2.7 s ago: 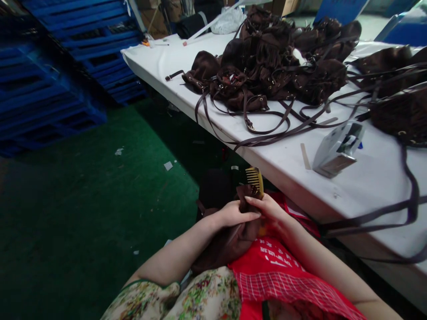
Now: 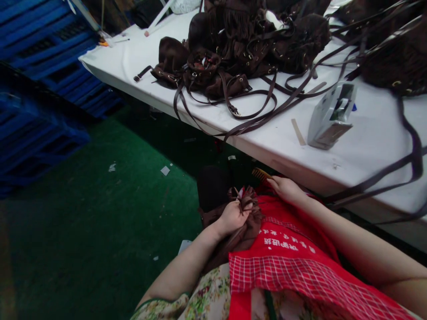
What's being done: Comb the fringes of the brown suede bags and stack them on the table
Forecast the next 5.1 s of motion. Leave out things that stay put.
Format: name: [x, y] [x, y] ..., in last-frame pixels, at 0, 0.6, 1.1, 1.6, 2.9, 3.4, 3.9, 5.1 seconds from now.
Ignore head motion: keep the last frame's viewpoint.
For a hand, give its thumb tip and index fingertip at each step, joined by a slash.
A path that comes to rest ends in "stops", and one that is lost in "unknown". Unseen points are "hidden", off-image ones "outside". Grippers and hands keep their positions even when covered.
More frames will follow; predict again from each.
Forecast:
yellow wide-tooth comb: [266, 178] [250, 199] [260, 191] [254, 200] [248, 203] [250, 197] [267, 173] [258, 192]
right hand: [267, 180]/[271, 185] [258, 203]/[259, 203] [266, 195]/[269, 202] [259, 204]/[263, 205] [253, 207]/[258, 208] [258, 200]/[261, 201] [269, 181]/[274, 185] [265, 197]/[268, 198]

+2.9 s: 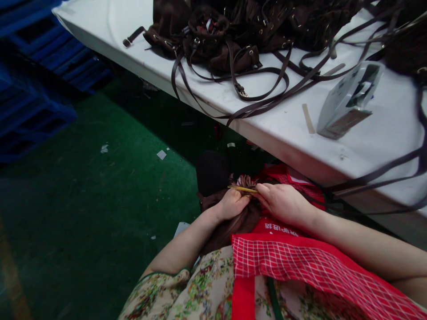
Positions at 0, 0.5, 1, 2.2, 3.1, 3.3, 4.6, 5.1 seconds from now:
yellow wide-tooth comb: [250, 191] [252, 186] [270, 163] [260, 181] [246, 179] [249, 178] [261, 174] [262, 162]
brown suede fringed bag: [232, 226] [232, 224] [231, 223] [235, 225] [221, 220] [221, 225] [233, 239] [231, 229]
left hand: [251, 196]/[255, 199] [253, 193]/[255, 198] [252, 193]/[256, 197] [258, 197]/[262, 194] [222, 186]/[226, 186] [220, 183]/[223, 185] [265, 215]/[265, 199] [254, 194]/[257, 196]
right hand: [255, 196]/[260, 197] [260, 189]/[262, 190] [272, 170]/[276, 176] [266, 186]/[269, 188] [248, 196]/[244, 192] [246, 194]/[243, 192] [252, 189]/[252, 189] [261, 167]/[255, 173]

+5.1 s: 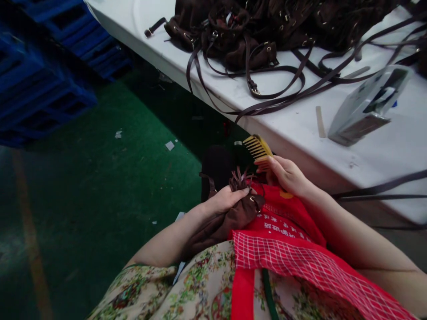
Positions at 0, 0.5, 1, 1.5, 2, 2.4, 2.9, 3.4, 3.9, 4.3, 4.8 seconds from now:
yellow wide-tooth comb: [266, 160] [249, 191] [266, 169] [266, 175] [260, 193] [262, 180] [264, 177] [256, 188] [272, 166] [256, 193] [266, 175]
brown suede fringed bag: [227, 220] [226, 220] [225, 222] [225, 223] [225, 224] [226, 225] [222, 224] [223, 224] [220, 229] [224, 226] [221, 216]
left hand: [254, 190]/[256, 193] [254, 198]/[259, 197] [257, 196]/[264, 205] [257, 199]/[269, 206] [258, 202]/[267, 203] [258, 197]/[268, 202] [256, 197]/[264, 204] [255, 198]/[262, 202] [256, 202]/[261, 213] [255, 202]/[264, 202] [260, 222]/[262, 224]
right hand: [264, 164]/[257, 170] [254, 194]/[259, 194] [268, 177]/[269, 183] [268, 179]/[273, 185] [264, 197]/[269, 199] [265, 182]/[271, 185] [267, 172]/[269, 187] [261, 190]/[268, 196] [275, 169]/[282, 175] [261, 194]/[265, 196] [267, 178]/[272, 182]

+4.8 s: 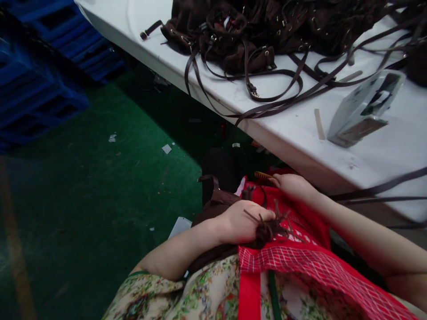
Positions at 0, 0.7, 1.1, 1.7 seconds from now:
yellow wide-tooth comb: [268, 179] [287, 163] [261, 158] [223, 152]
brown suede fringed bag: [225, 222] [173, 174] [212, 186] [213, 183]
left hand: [267, 227]/[268, 229] [173, 150]/[182, 139] [246, 205]/[250, 203] [247, 208]/[250, 199]
right hand: [270, 182]/[275, 185] [277, 175]/[276, 168] unknown

